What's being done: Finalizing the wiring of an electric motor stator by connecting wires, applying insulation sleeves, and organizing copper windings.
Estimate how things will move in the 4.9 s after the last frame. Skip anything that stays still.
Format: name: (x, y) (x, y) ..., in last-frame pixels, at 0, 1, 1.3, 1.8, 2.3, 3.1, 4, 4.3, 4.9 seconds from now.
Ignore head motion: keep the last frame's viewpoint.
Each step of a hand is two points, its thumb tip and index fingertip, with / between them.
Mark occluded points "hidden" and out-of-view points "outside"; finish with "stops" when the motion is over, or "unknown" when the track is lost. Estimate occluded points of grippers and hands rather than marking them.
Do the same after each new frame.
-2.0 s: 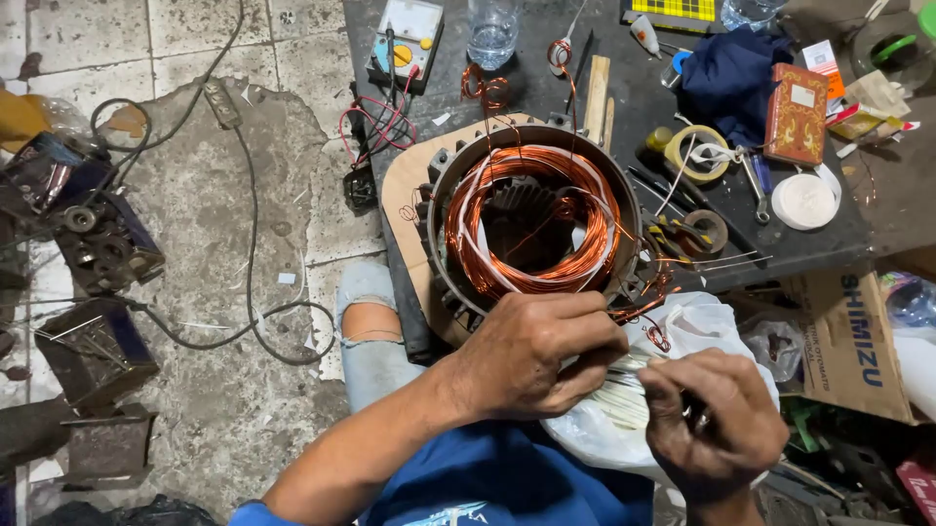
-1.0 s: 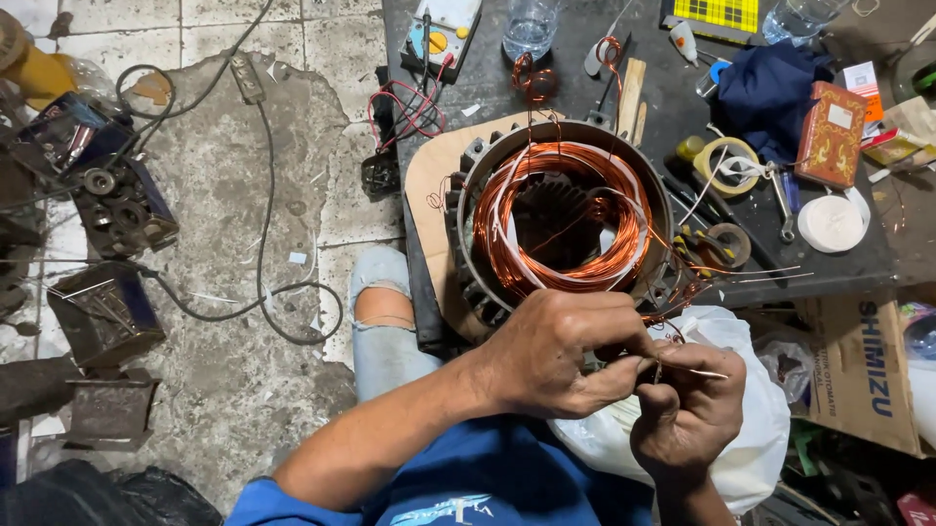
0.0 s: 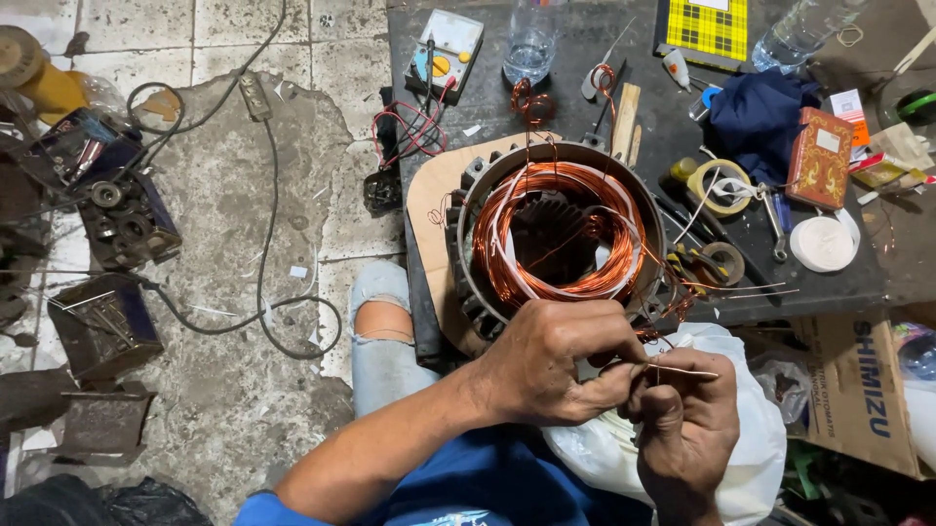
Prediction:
red utility knife: hidden hidden hidden hidden hidden hidden hidden (754, 425) (638, 450)
copper wire lead: (679, 370) (674, 358) (673, 374) (649, 376) (679, 377) (684, 373) (682, 361) (675, 356) (682, 365)
left hand: (624, 367)/(628, 362) (639, 367)/(635, 356) (617, 369)/(624, 365) (620, 380)/(620, 374) (618, 367)/(623, 363) (625, 367)/(627, 361) (635, 365)/(630, 353) (626, 357)/(628, 354) (643, 363)/(641, 359)
right hand: (660, 391)/(664, 361) (653, 371)/(648, 351) (737, 408)/(760, 377) (625, 405)/(648, 375) (681, 425)/(703, 364) (678, 410)/(676, 358) (666, 378)/(665, 351) (911, 397)/(861, 370) (673, 379)/(667, 356)

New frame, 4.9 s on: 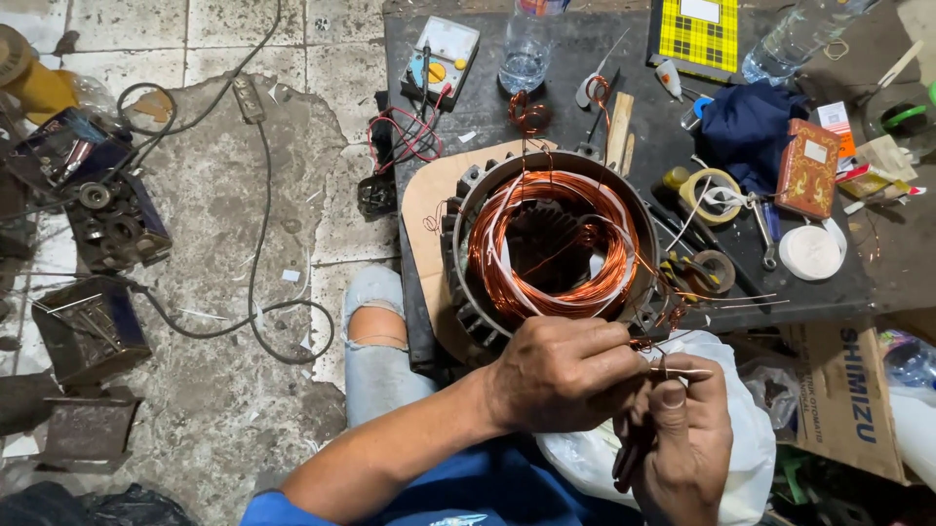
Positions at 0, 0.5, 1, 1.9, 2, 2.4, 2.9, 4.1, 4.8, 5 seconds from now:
red utility knife: (632, 456) (660, 447) (686, 461) hidden hidden hidden hidden (702, 401) hidden hidden
copper wire lead: (676, 371) (664, 347) (680, 361) (683, 353) (674, 351) (667, 350) (674, 353) (652, 402) (654, 395) (654, 403)
left hand: (639, 369)/(636, 365) (622, 356)/(629, 348) (648, 361)/(659, 362) (649, 347)/(652, 347) (649, 349)/(658, 344) (637, 359)/(652, 349) (638, 355)/(643, 352) (622, 387)/(608, 390) (615, 372)/(613, 373) (616, 381)/(608, 382)
right hand: (667, 384)/(660, 362) (709, 406)/(683, 361) (715, 370)/(698, 350) (669, 384)/(711, 343) (680, 376)/(703, 340) (651, 372)/(660, 369) (680, 389)/(651, 334) (655, 444)/(688, 415) (671, 448)/(716, 401) (595, 409)/(638, 375)

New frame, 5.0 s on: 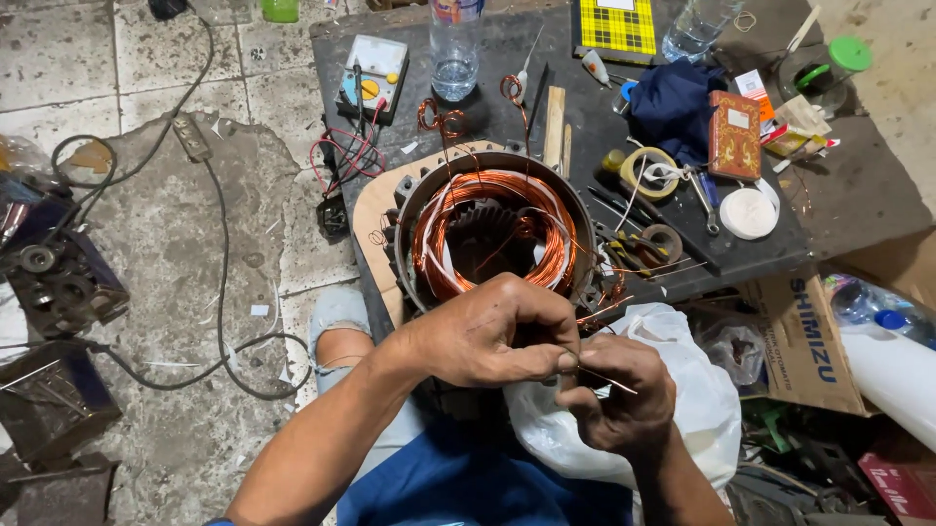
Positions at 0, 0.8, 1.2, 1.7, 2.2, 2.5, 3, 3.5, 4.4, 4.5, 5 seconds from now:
red utility knife: hidden hidden hidden (665, 386) hidden hidden hidden hidden (609, 412) (631, 405) hidden
copper wire lead: (605, 380) (614, 361) (618, 345) (618, 335) (620, 339) (624, 342) (630, 337) (629, 336) (626, 339) (622, 333) (631, 351)
left hand: (564, 364)/(558, 366) (566, 353)/(565, 357) (568, 341)/(570, 342) (573, 338)/(577, 338) (580, 342)/(586, 340) (585, 344)/(587, 344) (582, 341)/(587, 338) (586, 337)/(589, 338) (581, 343)/(585, 340) (577, 338)/(580, 342) (581, 353)/(579, 353)
right hand: (555, 394)/(590, 355) (581, 389)/(600, 351) (609, 385)/(624, 336) (709, 374)/(730, 341) (580, 366)/(601, 330) (588, 365)/(604, 336) (622, 371)/(624, 328) (685, 398)/(718, 345) (628, 341)/(628, 342) (639, 415)/(617, 333) (605, 369)/(611, 342)

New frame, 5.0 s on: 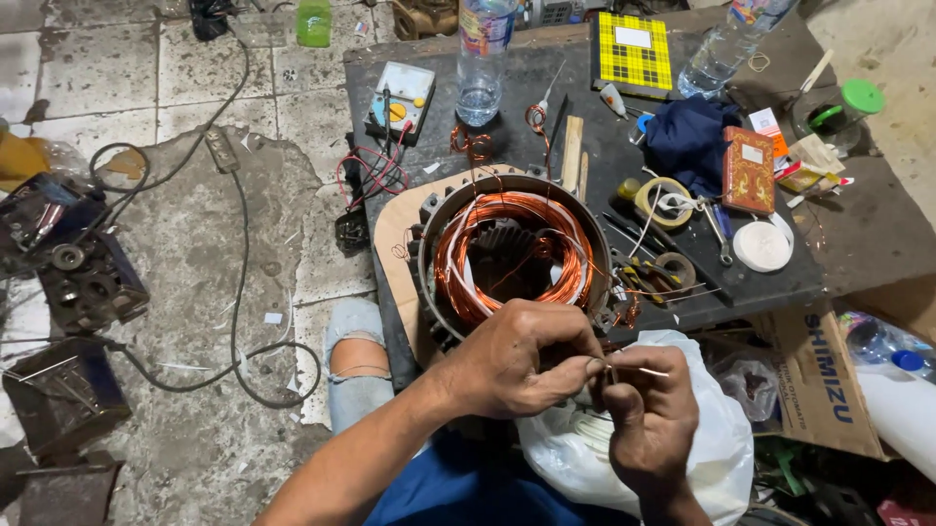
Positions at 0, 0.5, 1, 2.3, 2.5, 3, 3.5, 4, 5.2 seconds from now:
red utility knife: hidden hidden hidden hidden hidden (686, 421) hidden hidden (623, 429)
copper wire lead: (636, 370) (624, 400) (615, 401) (645, 376) (641, 379) (634, 356) (635, 358) (633, 356) (631, 375)
left hand: (588, 369)/(586, 369) (576, 387)/(570, 393) (577, 401)/(582, 406) (594, 376)/(598, 374) (589, 377)/(593, 376) (590, 357)/(596, 358) (581, 361)/(586, 359) (600, 364)/(593, 357) (581, 373)/(585, 371)
right hand: (610, 387)/(616, 361) (595, 422)/(632, 384) (612, 430)/(640, 389) (637, 401)/(652, 359) (604, 392)/(629, 363) (718, 427)/(764, 365) (607, 380)/(618, 352) (629, 379)/(614, 350) (616, 377)/(624, 388)

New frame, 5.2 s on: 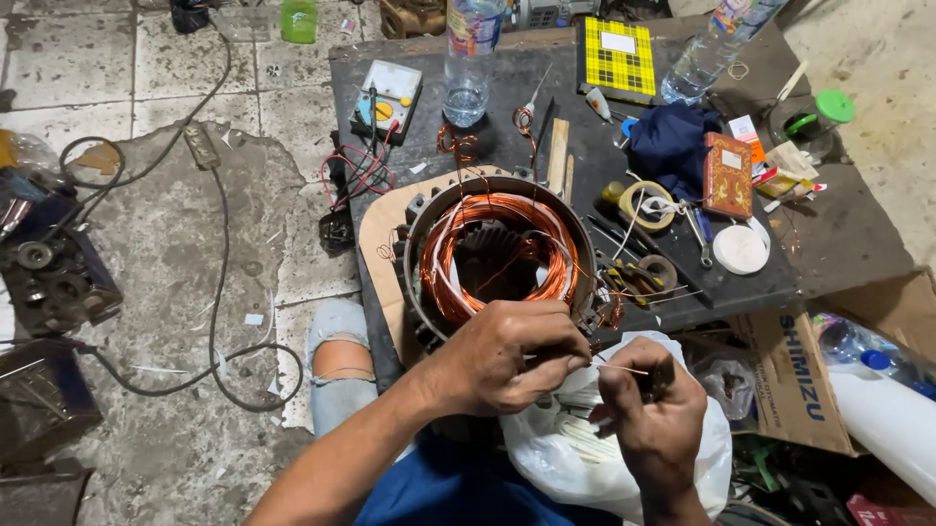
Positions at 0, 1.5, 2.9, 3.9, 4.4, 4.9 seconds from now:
red utility knife: (610, 421) hidden hidden (666, 361) (642, 446) (669, 390)
copper wire lead: (619, 367) (605, 356) (613, 356) (562, 393) (578, 413) (607, 357)
left hand: (571, 365)/(575, 363) (572, 357)/(573, 355) (571, 356)/(576, 355) (539, 396)/(527, 400) (552, 402)/(546, 407) (536, 331)/(547, 258)
right hand: (603, 370)/(611, 381) (640, 373)/(645, 353) (657, 408)/(678, 355) (534, 413)/(557, 397) (565, 466)/(615, 397) (612, 360)/(615, 363)

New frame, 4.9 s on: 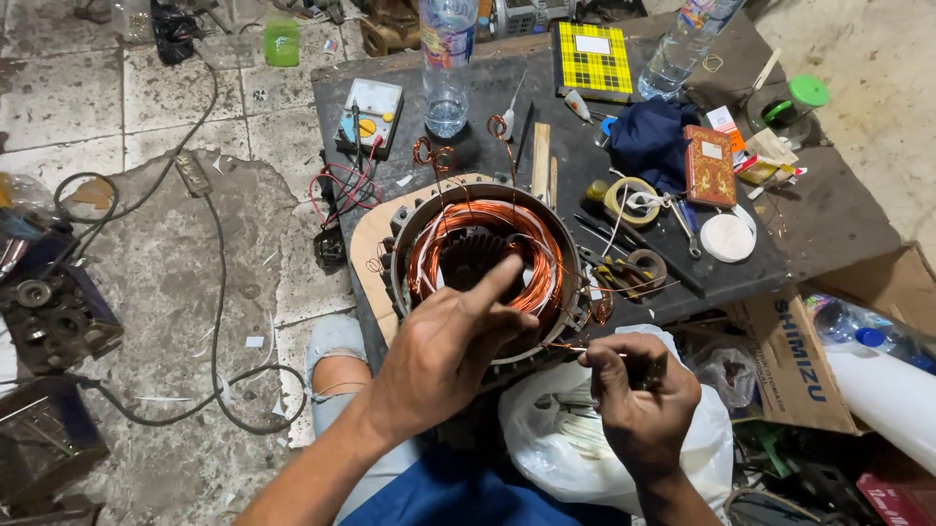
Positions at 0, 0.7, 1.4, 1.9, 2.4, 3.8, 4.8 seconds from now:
red utility knife: (649, 377) (647, 349) (629, 383) (630, 383) (622, 384) hidden hidden
copper wire lead: (588, 349) (589, 329) (592, 321) (592, 327) (590, 324) (604, 338) (569, 340)
left hand: (513, 329)/(512, 256) (555, 350)/(567, 327) (567, 337)/(579, 319) (568, 338)/(577, 333) (563, 340)/(574, 331) (570, 347)/(577, 333) (578, 361)/(581, 349)
right hand: (592, 352)/(597, 355) (612, 307)/(614, 305) (630, 304)/(610, 310) (621, 310)/(612, 314) (618, 309)/(610, 314) (744, 351)/(735, 307) (606, 375)/(577, 346)

